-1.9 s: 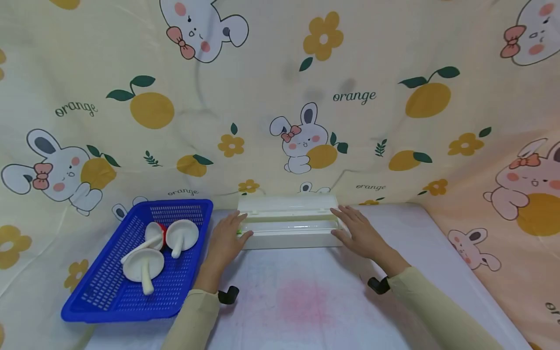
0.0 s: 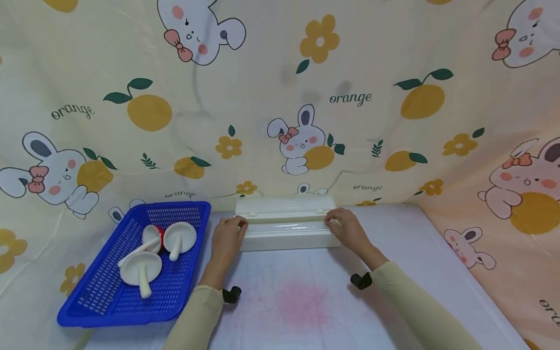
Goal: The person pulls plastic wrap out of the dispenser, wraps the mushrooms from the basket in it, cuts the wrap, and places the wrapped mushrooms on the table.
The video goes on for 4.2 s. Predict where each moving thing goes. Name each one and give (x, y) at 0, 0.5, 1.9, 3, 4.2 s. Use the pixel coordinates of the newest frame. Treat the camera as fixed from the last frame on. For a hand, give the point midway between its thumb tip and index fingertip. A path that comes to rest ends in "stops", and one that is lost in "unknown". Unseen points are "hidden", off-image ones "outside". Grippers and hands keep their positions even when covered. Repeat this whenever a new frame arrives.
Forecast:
clear plastic wrap: (287, 227) (287, 226) (288, 221) (288, 211) (289, 197)
left hand: (252, 225) (254, 226) (252, 213) (248, 193) (245, 169)
right hand: (330, 223) (330, 222) (334, 212) (339, 194) (345, 171)

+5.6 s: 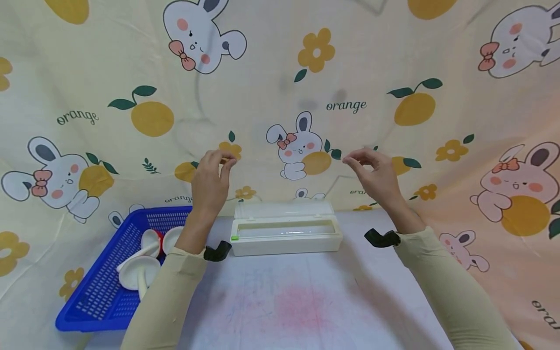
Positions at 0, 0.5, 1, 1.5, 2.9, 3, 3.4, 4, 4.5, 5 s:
clear plastic wrap: (288, 192) (291, 205) (293, 229) (297, 258) (293, 287) (294, 288) (294, 290) (293, 290) stops
left hand: (240, 160) (239, 182) (239, 222) (251, 270) (255, 326) (255, 326) (259, 327) (256, 326) (252, 304) (225, 260)
right hand: (351, 160) (358, 186) (363, 227) (362, 269) (350, 322) (349, 324) (348, 325) (345, 319) stops

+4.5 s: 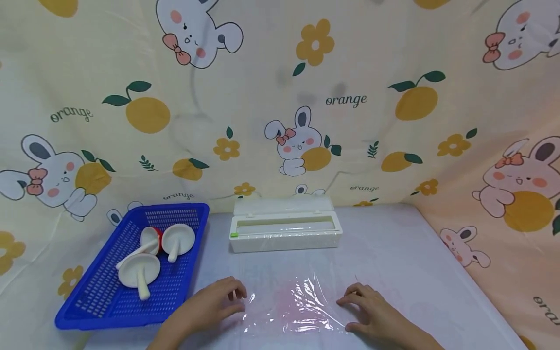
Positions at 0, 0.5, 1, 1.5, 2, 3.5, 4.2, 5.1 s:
red-capped toy mushroom: (178, 240) (178, 240) (178, 240) (178, 240) (181, 239) (192, 217) (246, 236) (298, 269)
left hand: (251, 302) (223, 258) (192, 238) (183, 239) (181, 248) (191, 226) (242, 245) (291, 273)

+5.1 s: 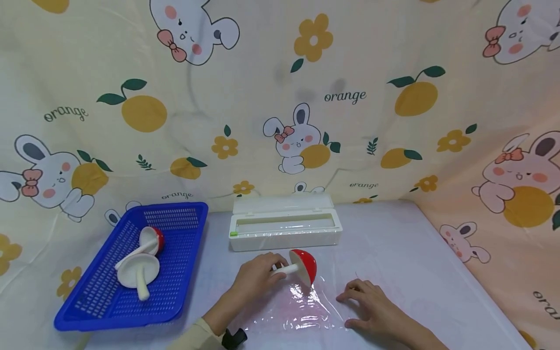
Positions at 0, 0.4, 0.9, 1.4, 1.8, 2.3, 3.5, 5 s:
left hand: (291, 272) (300, 278) (298, 277) (297, 277) (295, 273) (295, 270) (259, 322) (256, 284)

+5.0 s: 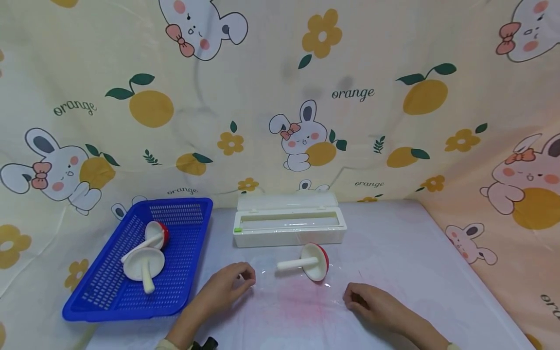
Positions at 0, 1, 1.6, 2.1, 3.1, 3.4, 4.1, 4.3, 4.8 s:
clear plastic wrap: (296, 280) (294, 273) (293, 260) (294, 255) (295, 253) (295, 253) (294, 251) (294, 249) (293, 245)
red-capped toy mushroom: (311, 262) (311, 262) (310, 257) (310, 255) (307, 255) (306, 256) (305, 254) (305, 251) (305, 245)
left hand: (260, 280) (260, 263) (261, 250) (267, 243) (289, 263) (290, 261) (287, 260) (286, 258) (286, 251)
right hand: (352, 306) (342, 301) (345, 270) (338, 254) (328, 254) (325, 258) (326, 254) (326, 252) (319, 249)

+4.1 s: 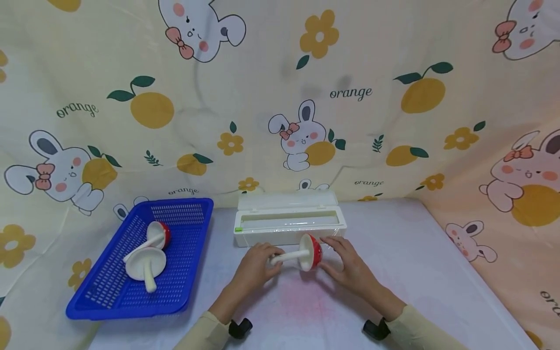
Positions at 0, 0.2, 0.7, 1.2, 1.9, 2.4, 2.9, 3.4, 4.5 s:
clear plastic wrap: (294, 250) (294, 248) (293, 244) (292, 238) (294, 224) (294, 214) (294, 201) (293, 193) (293, 181)
red-capped toy mushroom: (305, 253) (305, 250) (305, 244) (304, 237) (306, 219) (307, 205) (306, 192) (306, 181) (306, 164)
left hand: (287, 259) (286, 257) (285, 249) (285, 243) (285, 225) (284, 212) (282, 196) (280, 187) (277, 169)
right hand: (326, 252) (326, 251) (319, 247) (315, 238) (315, 221) (317, 207) (316, 192) (315, 182) (316, 164)

